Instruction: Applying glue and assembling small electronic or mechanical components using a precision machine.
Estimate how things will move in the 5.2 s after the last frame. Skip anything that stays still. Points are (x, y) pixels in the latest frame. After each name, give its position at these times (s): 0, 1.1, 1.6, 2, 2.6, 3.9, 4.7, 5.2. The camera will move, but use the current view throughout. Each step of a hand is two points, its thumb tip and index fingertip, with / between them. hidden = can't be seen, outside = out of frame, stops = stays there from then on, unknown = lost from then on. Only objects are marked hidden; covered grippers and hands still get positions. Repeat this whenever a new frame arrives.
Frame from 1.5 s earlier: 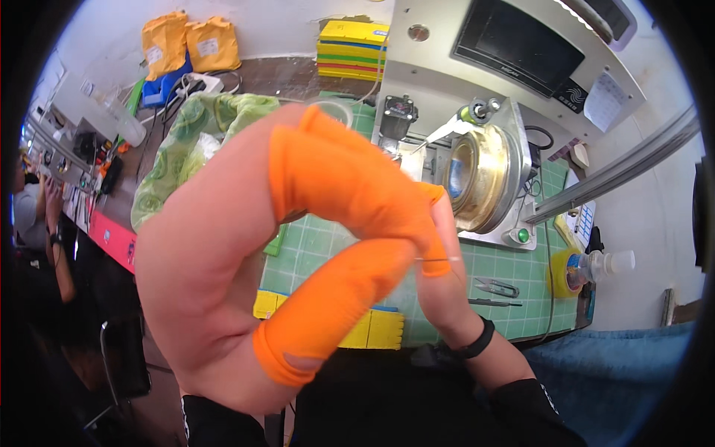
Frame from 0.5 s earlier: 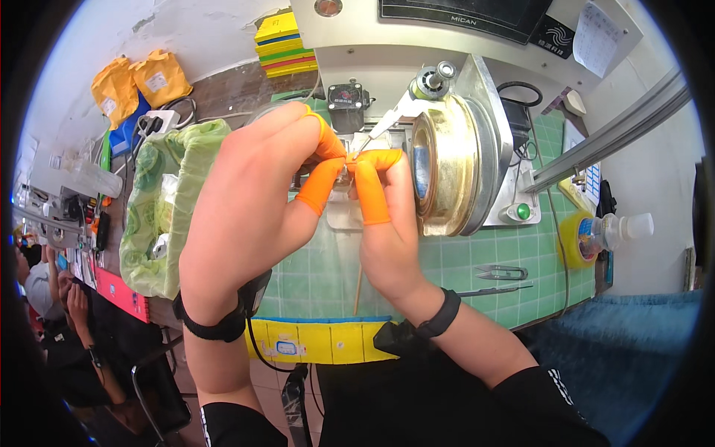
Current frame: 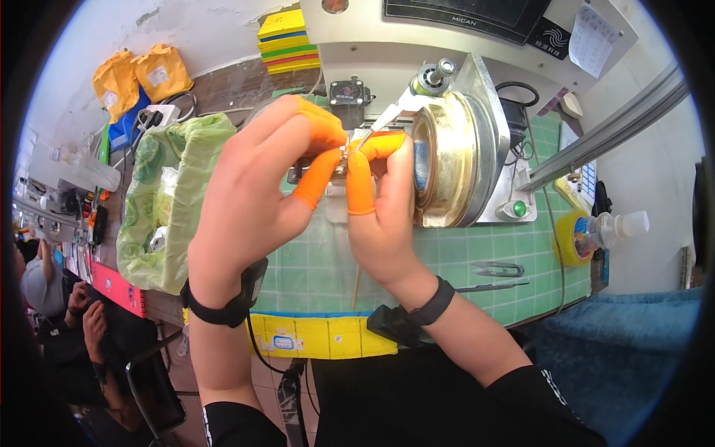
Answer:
left hand: (322, 161)/(329, 143) (328, 187)/(335, 173) (331, 185)/(333, 175) (334, 184)/(332, 176) (333, 184)/(324, 178) (284, 223)/(295, 203) (437, 374)/(469, 348) (430, 381)/(456, 361)
right hand: (349, 164)/(357, 152) (352, 164)/(360, 158) (371, 163)/(360, 154) (358, 169)/(361, 154) (354, 166)/(362, 158) (300, 274)/(310, 238) (445, 365)/(436, 355) (433, 418)/(430, 389)

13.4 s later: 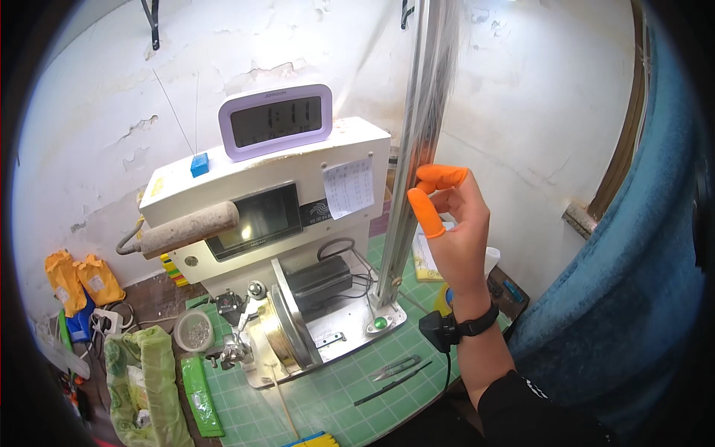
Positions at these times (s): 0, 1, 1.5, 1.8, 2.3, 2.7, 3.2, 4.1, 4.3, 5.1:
right hand: (412, 196)/(427, 177) (435, 181)/(438, 178) (423, 285)/(413, 279) outside/(337, 436) outside (418, 409)/(416, 386) (311, 322)/(305, 319) (337, 317)/(334, 309) (340, 311)/(338, 298) (345, 313)/(344, 301)

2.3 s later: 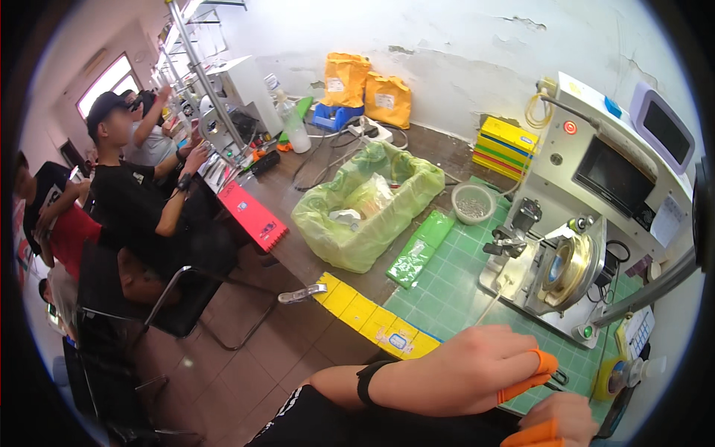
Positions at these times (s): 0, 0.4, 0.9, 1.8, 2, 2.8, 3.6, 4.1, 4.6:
left hand: (528, 388)/(542, 372) (468, 365)/(485, 351) (521, 270)/(541, 249) (479, 252)/(499, 242) (467, 230)/(486, 218) (465, 232)/(485, 221) (464, 233)/(470, 222) (462, 230)/(465, 221) (481, 240)/(485, 232)
right hand: outside/(513, 442) (566, 409)/(586, 392) (570, 283)/(567, 277) (589, 298)/(595, 291) (596, 296)/(605, 287) (595, 301)/(604, 292) (614, 324)/(621, 328) (626, 324)/(631, 321) (619, 342)/(622, 334)

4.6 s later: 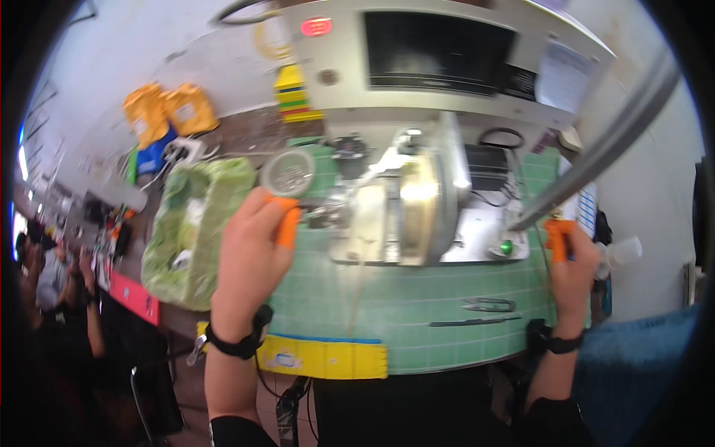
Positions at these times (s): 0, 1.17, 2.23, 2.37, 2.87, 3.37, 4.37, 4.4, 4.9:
thin wooden glue stick: (356, 293) (356, 293) (356, 293) (356, 293) (356, 293) (356, 293) (356, 293) (356, 293) (374, 274)
left hand: (291, 221)/(291, 210) (302, 208)/(314, 194) (335, 193)/(351, 180) (331, 198)/(337, 184) (321, 303)/(326, 294) (301, 206)/(305, 189) (357, 341)/(361, 330) (357, 341)/(362, 330) (348, 331)/(350, 324)
right hand: (555, 237)/(554, 227) (344, 218)/(345, 205) (349, 186)/(349, 178) (347, 189)/(345, 182) (345, 233)/(346, 215) (346, 184)/(347, 181) (375, 329)/(358, 311) (374, 328)/(356, 310) (376, 297)/(371, 282)

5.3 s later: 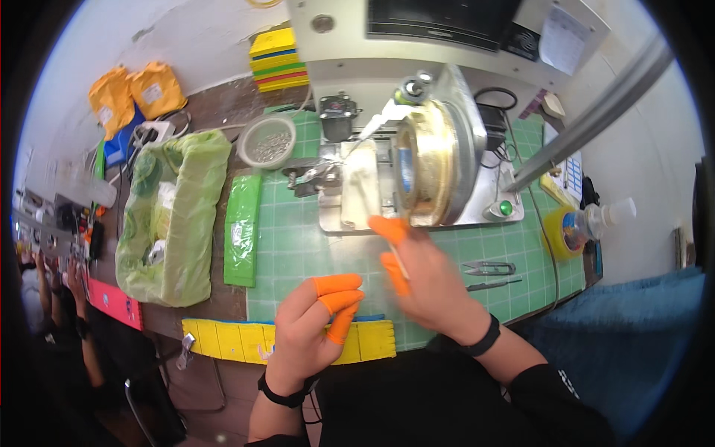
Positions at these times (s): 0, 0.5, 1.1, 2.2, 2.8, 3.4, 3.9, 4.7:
thin wooden glue stick: (381, 231) (405, 242) (372, 240) (365, 266) stops
left hand: (353, 302)/(358, 292) (356, 302)/(361, 292) (360, 301)/(360, 290) (271, 132)/(275, 121) (297, 163)/(298, 154) (302, 163)/(307, 155) (299, 158)/(305, 150) (304, 153)/(311, 146)
right hand: (386, 263)/(384, 237) (420, 290)/(410, 258) (380, 301)/(378, 250) (540, 233)/(533, 220) (536, 232)/(523, 232) stops

